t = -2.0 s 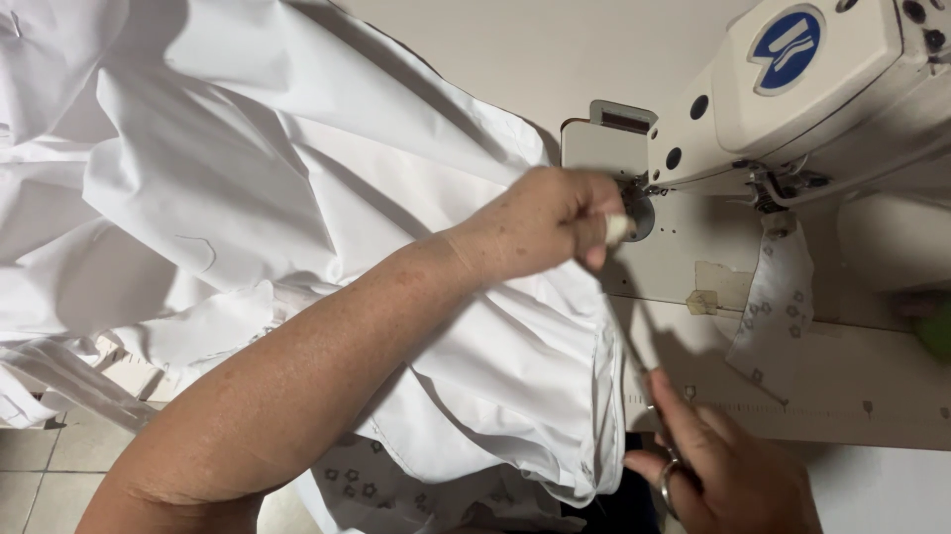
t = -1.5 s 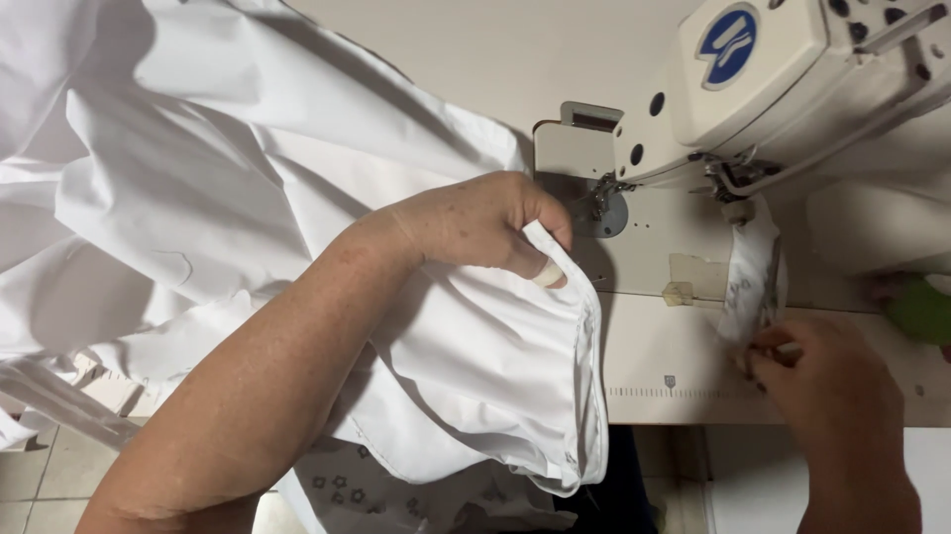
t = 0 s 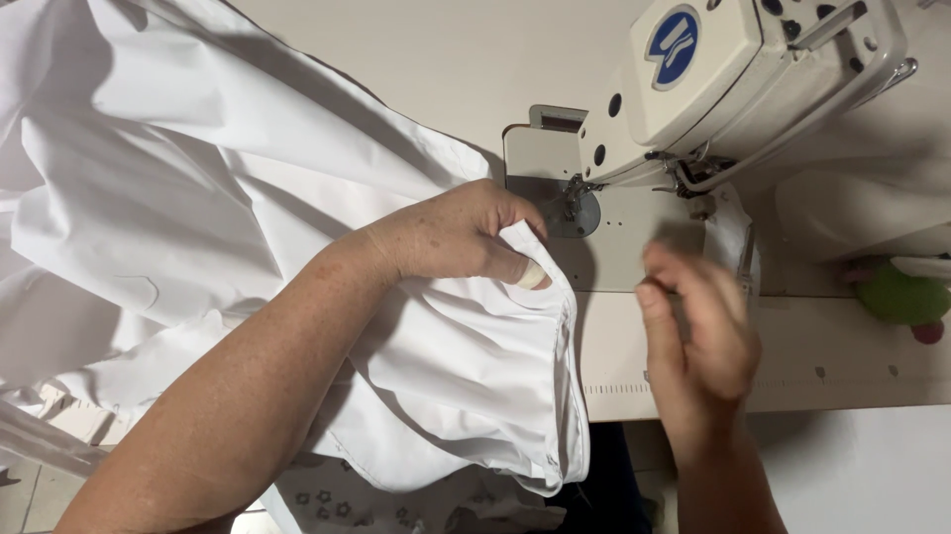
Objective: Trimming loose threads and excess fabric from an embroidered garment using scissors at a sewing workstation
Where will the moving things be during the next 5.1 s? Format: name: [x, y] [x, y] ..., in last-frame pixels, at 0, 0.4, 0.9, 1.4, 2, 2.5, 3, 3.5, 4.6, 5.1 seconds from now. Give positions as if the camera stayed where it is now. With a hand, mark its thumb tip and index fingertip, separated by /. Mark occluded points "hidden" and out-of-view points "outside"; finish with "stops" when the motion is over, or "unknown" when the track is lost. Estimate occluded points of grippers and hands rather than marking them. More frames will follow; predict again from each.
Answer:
metal scissors: [746, 282] [746, 282] [746, 282] [740, 296] [746, 302] [632, 380] [604, 374] [604, 373] [677, 328] [727, 292]
left hand: [541, 281]/[549, 265] [542, 281]/[550, 266] [542, 283]/[561, 264] [548, 263]/[552, 266] [553, 235]/[504, 246] [552, 229]/[537, 251] [557, 228]/[509, 236] [557, 230]/[533, 249] [559, 232]/[534, 252] [573, 232]/[498, 240]
right hand: [653, 282]/[653, 263] [582, 291]/[585, 291] [704, 293]/[708, 294] [736, 358]/[750, 319] [734, 356]/[764, 302] [616, 424]/[650, 385] [583, 420]/[631, 416] [584, 413]/[631, 420] [647, 391]/[675, 345] [727, 342]/[735, 317]

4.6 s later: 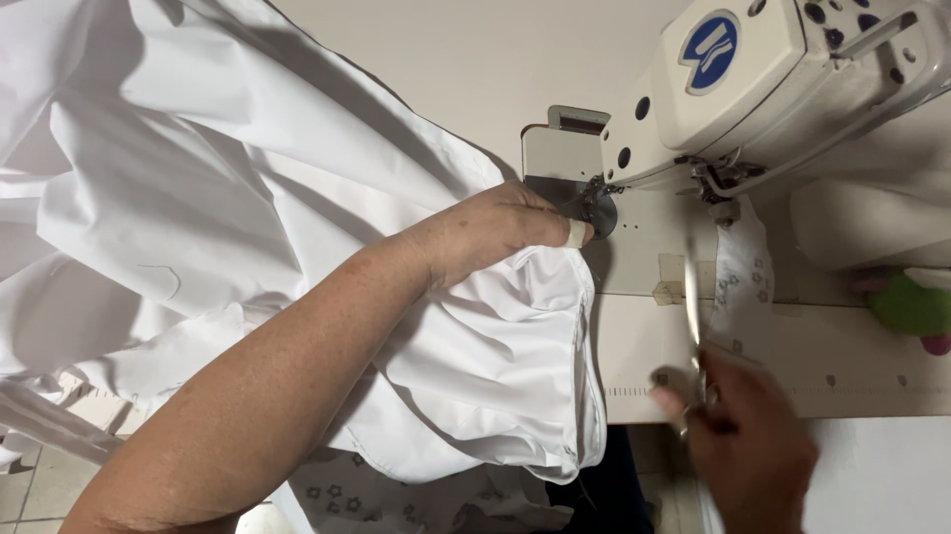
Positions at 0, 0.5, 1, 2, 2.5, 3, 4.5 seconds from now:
white embroidered garment: [285, 230] [290, 227] [290, 226] [297, 232] [317, 246] [395, 344] [349, 314]
metal scissors: [695, 334] [742, 299] stops
left hand: [585, 234]/[557, 254] [603, 235]/[524, 241] [580, 225]/[551, 270] [541, 273]/[551, 272] [498, 201]/[526, 189] [419, 224]/[449, 241] outside/[580, 502]
right hand: [663, 395]/[691, 350] [742, 349]/[750, 324] [618, 271]/[622, 283] [575, 338]/[606, 340] [626, 476]/[624, 472] [711, 379]/[724, 370] [658, 430]/[633, 423]

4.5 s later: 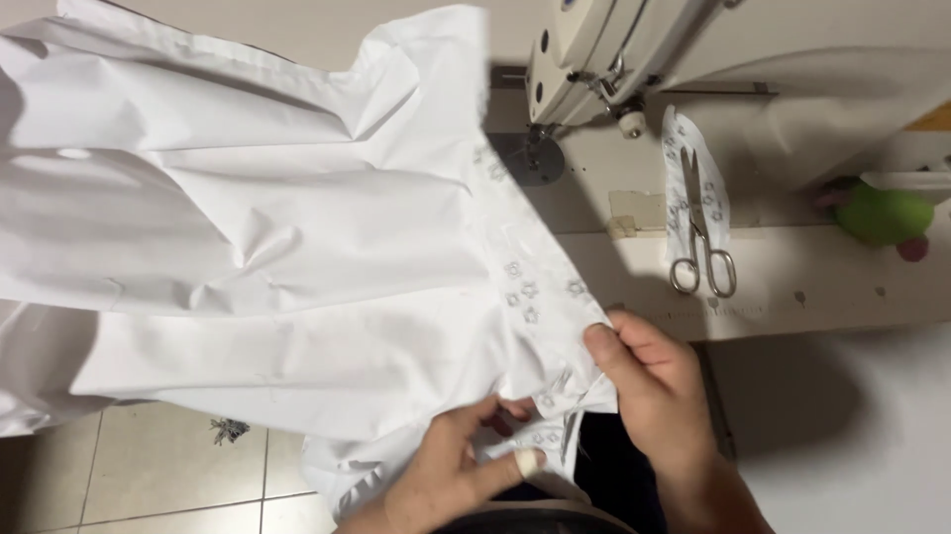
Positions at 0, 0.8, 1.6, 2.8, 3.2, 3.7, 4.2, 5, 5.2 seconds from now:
white embroidered garment: [297, 252] [320, 319] [315, 338] [375, 329] [388, 337] [333, 301] [324, 307] [318, 306] [312, 320]
left hand: [540, 456]/[535, 414] [469, 389]/[504, 380] [557, 437]/[513, 484] [580, 391]/[545, 376] [555, 366]/[532, 345] [493, 305]/[445, 376] [521, 318]/[473, 383] [567, 472]/[567, 398] [581, 524]/[583, 426]
right hand: [595, 334]/[576, 334] [625, 439]/[632, 397] [616, 464]/[653, 381] [686, 410]/[663, 415] [659, 411]/[655, 370] [625, 435]/[628, 407] [619, 431]/[613, 387] [651, 413]/[647, 443] [657, 391]/[615, 388]

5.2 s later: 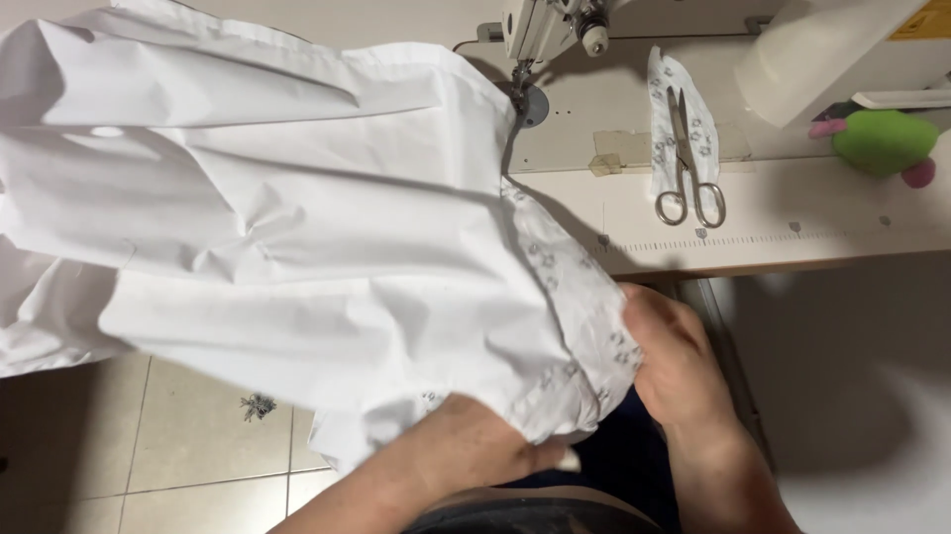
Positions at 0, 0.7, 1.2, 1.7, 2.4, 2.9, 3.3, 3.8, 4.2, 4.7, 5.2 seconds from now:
white embroidered garment: [297, 223] [286, 259] [338, 300] [311, 333] [459, 390] [476, 451] [473, 413] [461, 408] [497, 388] [531, 382] [531, 382]
metal scissors: [684, 157] [684, 157] [684, 157] [684, 157] [684, 157] [684, 157] [684, 157] [684, 157] [684, 157] [687, 155] [747, 166]
left hand: [546, 408]/[552, 324] [421, 400]/[429, 388] [292, 456]/[324, 395] [504, 521]/[480, 524] [359, 453]/[348, 452] [190, 403]/[180, 380] [304, 457]/[301, 379] [300, 379]/[302, 389] [314, 360]/[313, 336] [578, 334]/[592, 310] [659, 291]/[683, 205]
right hand: [628, 297]/[589, 300] [572, 295]/[570, 309] [724, 315]/[726, 327] [376, 410]/[376, 256] [709, 274]/[636, 253] unknown

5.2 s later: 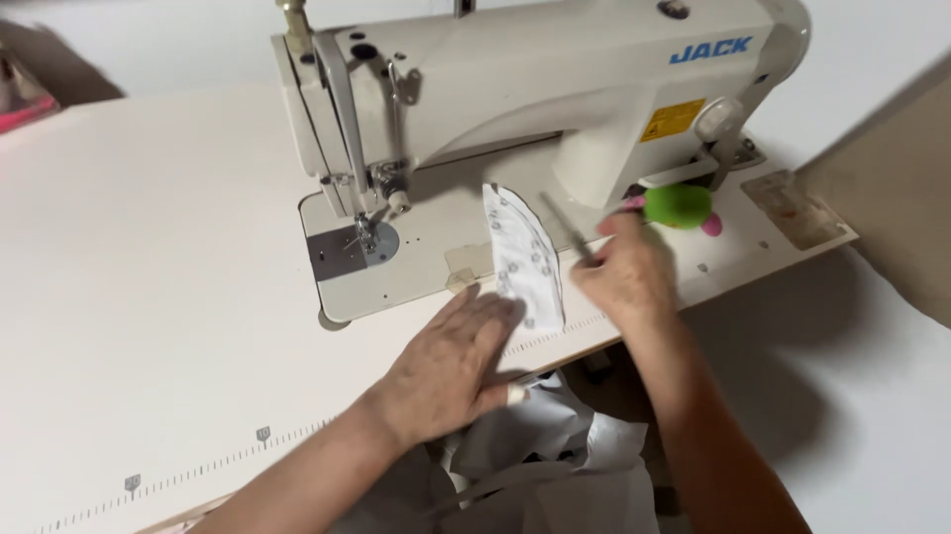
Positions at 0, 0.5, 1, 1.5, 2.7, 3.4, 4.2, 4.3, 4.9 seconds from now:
metal scissors: [582, 249] [604, 249] stops
small curved embroidered fabric piece: [525, 260] [507, 327] [461, 428] [467, 445] [475, 461] [423, 437] [389, 409] [380, 411] [395, 434]
left hand: [525, 403]/[522, 317] [497, 448]/[475, 376] [442, 402]/[437, 392] [457, 434]/[449, 431] [462, 448]/[461, 441] [359, 421]/[355, 419] [278, 423]/[280, 388] [290, 421]/[298, 386] [333, 424]/[346, 395]
right hand: [580, 259]/[596, 233] [503, 288]/[517, 287] [481, 414]/[493, 401] [489, 421]/[486, 385] [480, 434]/[480, 421] [449, 504]/[454, 437] [482, 430]/[489, 422] [481, 420]/[494, 384] [441, 432]/[440, 424]

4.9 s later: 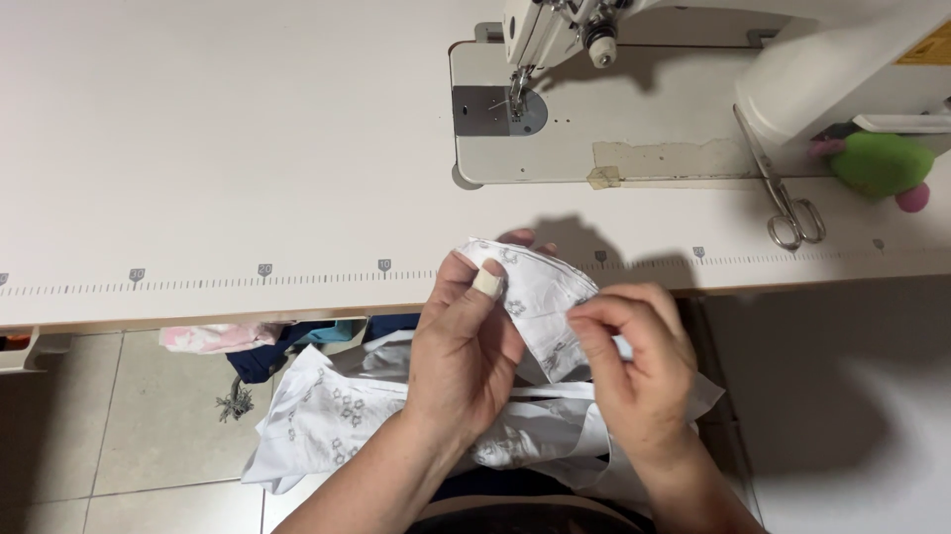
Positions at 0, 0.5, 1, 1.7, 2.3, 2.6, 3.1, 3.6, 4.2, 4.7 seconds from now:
small curved embroidered fabric piece: [538, 301] [551, 305] [546, 303] [542, 296] [550, 309] [536, 309] [556, 323] [557, 317] [563, 323] [564, 334]
left hand: [491, 268]/[505, 246] [501, 274]/[516, 245] [504, 279]/[519, 256] [516, 280]/[523, 264] [507, 277]/[519, 255] [493, 277]/[507, 256] [515, 284]/[517, 277] [513, 283]/[517, 275] [516, 287]/[522, 279] [534, 294]/[524, 307]
right hand: [584, 315]/[582, 308] [765, 314]/[785, 304] [600, 319]/[601, 314] [552, 324]/[554, 323] [758, 297]/[753, 300] outside/[941, 355] [588, 335]/[594, 327] [666, 321]/[665, 314] [630, 329]/[630, 328] [591, 330]/[593, 323]

